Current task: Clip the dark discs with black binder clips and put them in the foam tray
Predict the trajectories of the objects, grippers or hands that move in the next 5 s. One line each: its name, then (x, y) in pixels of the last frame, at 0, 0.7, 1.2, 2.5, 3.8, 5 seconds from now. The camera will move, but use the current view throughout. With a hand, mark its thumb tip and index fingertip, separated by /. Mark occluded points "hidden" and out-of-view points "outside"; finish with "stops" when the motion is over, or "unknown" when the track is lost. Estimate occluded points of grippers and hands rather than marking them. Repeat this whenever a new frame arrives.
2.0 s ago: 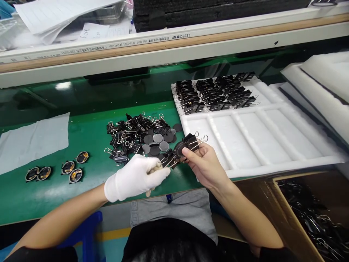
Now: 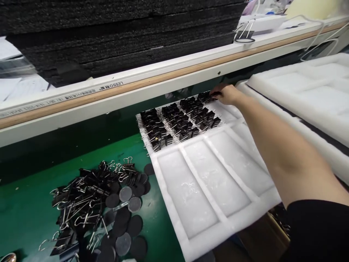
dark disc assembly with two binder clips: (214, 95) (201, 110) hidden hidden hidden hidden
round watch case: outside outside outside outside (120, 257) outside
dark round disc: hidden hidden hidden outside (125, 243) outside

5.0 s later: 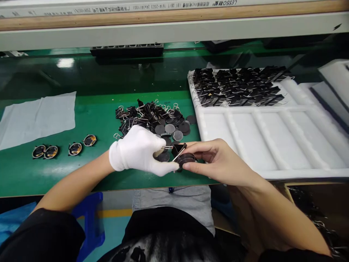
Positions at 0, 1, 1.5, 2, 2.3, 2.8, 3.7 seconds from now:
round watch case: (186, 161) (201, 144) (208, 136) (192, 148) (189, 154) (196, 143) (198, 141)
dark round disc: (187, 158) (201, 141) (208, 135) (192, 146) (189, 152) (196, 142) (198, 139)
black binder clip: (178, 150) (188, 148) (215, 122) (203, 137) (199, 142) (206, 137) (211, 133)
black binder clip: hidden hidden hidden (149, 133) (174, 144) (185, 139) (185, 148)
left hand: (175, 163)/(149, 155) (179, 157)/(161, 161) (157, 136)/(142, 136) (144, 138)/(139, 140) (163, 145)/(157, 147) (186, 161)/(171, 145) (182, 157)/(168, 167)
right hand: (183, 166)/(177, 159) (197, 150)/(190, 139) (206, 135)/(206, 120) (193, 148)/(195, 135) (187, 154)/(189, 144) (196, 139)/(192, 139) (199, 135)/(202, 134)

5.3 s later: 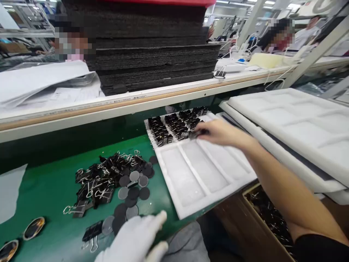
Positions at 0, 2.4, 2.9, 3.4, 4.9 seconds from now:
round watch case: (34, 228) (34, 228) (34, 228) (41, 228) (152, 197)
right hand: (198, 137)/(194, 135) (212, 116)/(213, 105) unknown

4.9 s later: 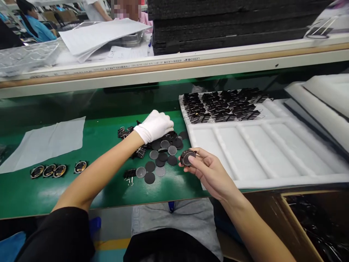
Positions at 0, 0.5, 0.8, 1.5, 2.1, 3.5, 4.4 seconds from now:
round watch case: (188, 159) (185, 155) (183, 158) (190, 143) (188, 147) (178, 172) (189, 163)
dark round disc: (188, 157) (186, 152) (182, 155) (189, 142) (188, 145) (177, 169) (188, 160)
black binder clip: (171, 134) (177, 148) (174, 151) (176, 148) (179, 151) hidden (197, 158)
black binder clip: hidden hidden hidden hidden hidden (170, 162) (179, 167)
left hand: (172, 129)/(168, 127) (171, 141)/(169, 147) (167, 162)/(151, 162) (169, 155)/(155, 164) (172, 160)/(164, 170) (163, 170)/(149, 168) (171, 171)/(157, 175)
right hand: (188, 155)/(184, 154) (184, 156)/(183, 148) (180, 160)/(178, 154) (188, 141)/(187, 144) (187, 145)/(185, 144) (174, 173)/(173, 169) (185, 166)/(183, 164)

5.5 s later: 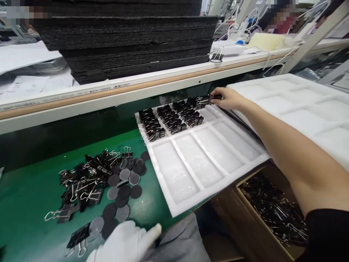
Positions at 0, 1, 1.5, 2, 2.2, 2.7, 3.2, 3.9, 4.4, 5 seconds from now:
round watch case: outside outside outside outside outside (84, 198) (110, 176) (125, 172) (121, 188) (126, 182)
dark round disc: hidden hidden hidden hidden (117, 189) (101, 192) (111, 175) (124, 171) (120, 186) (125, 180)
black binder clip: (79, 237) (79, 237) (79, 237) (79, 237) (79, 237) (79, 237) (81, 233) (84, 229) (118, 175) (121, 172)
left hand: (152, 251)/(160, 229) outside (97, 229)/(68, 208) outside (16, 251)/outside (74, 193)/(87, 182) (110, 174)/(117, 157) (89, 238)/(57, 256) (105, 175)/(106, 198) (119, 183)/(104, 197)
right hand: (208, 100)/(209, 99) (207, 110)/(208, 102) (137, 183)/(128, 179) (124, 192)/(122, 191) (116, 191)/(119, 188) (110, 192)/(102, 196) (122, 183)/(111, 183) (119, 173)/(125, 173) (119, 193)/(119, 186) (123, 183)/(124, 177)

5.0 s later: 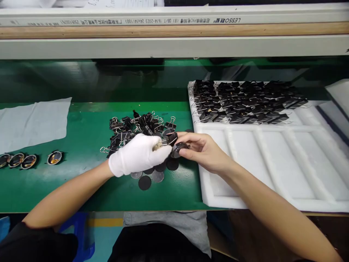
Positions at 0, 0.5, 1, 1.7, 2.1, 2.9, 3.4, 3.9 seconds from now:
round watch case: (179, 150) (194, 146) (199, 136) (179, 160) (180, 157) (187, 137) (186, 141) (185, 154)
dark round disc: (181, 148) (194, 143) (200, 135) (180, 156) (180, 153) (188, 135) (186, 138) hidden
black binder clip: (171, 138) (188, 147) (198, 124) (190, 149) (191, 146) (199, 128) (194, 133) (198, 151)
black binder clip: hidden hidden hidden (159, 134) (178, 140) (175, 143) (176, 144) (173, 150)
left hand: (168, 147)/(151, 153) (176, 159)/(160, 166) unknown
right hand: (180, 151)/(177, 145) (189, 151)/(188, 141) (198, 139)/(196, 129) (180, 163)/(183, 149) (178, 161)/(183, 149) (187, 136)/(194, 130) (182, 146)/(191, 135) (191, 176)/(192, 135)

